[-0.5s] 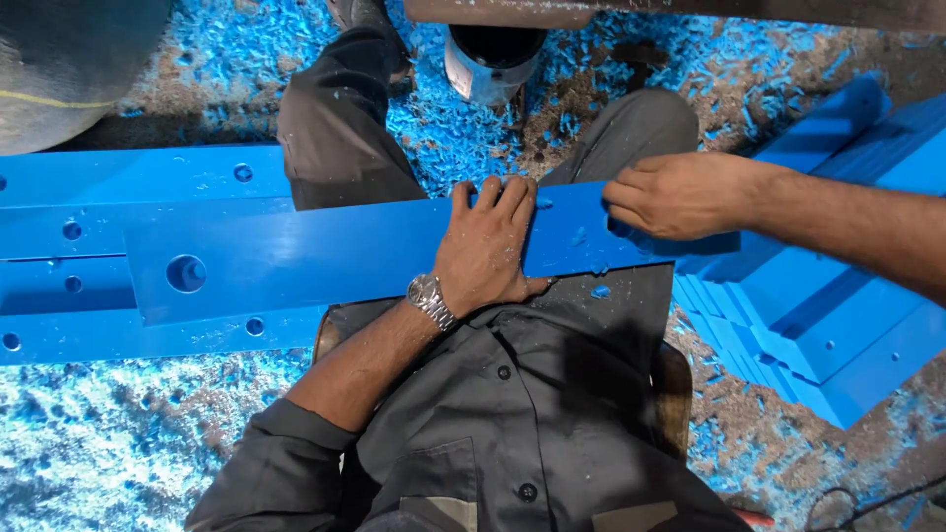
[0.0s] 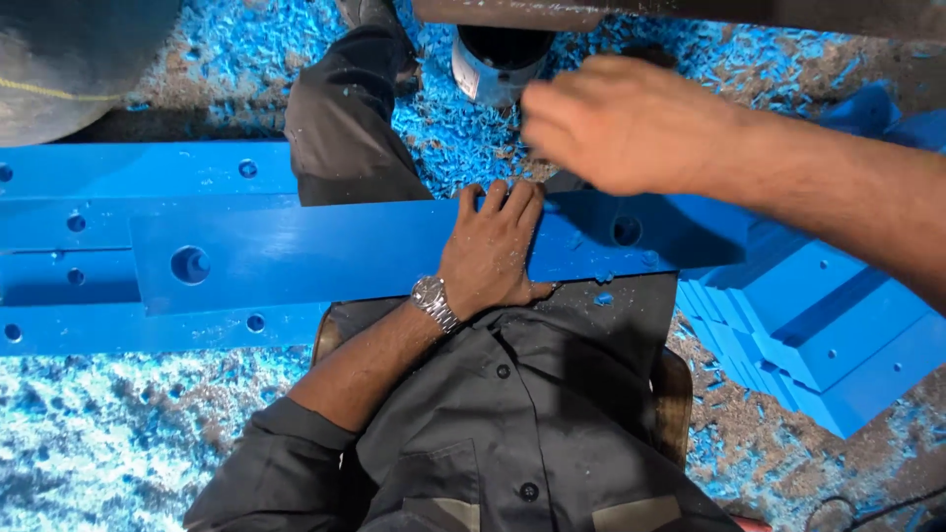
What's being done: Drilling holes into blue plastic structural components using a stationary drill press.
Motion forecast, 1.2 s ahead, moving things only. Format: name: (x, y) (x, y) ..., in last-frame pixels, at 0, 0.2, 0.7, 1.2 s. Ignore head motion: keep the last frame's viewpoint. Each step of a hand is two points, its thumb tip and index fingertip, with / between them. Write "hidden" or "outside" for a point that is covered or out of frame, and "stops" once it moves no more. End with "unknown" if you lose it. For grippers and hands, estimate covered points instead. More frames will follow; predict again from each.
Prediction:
right hand: (561, 167)/(574, 142) (609, 197)/(653, 182) (613, 273)/(623, 260) (613, 170)/(626, 164)

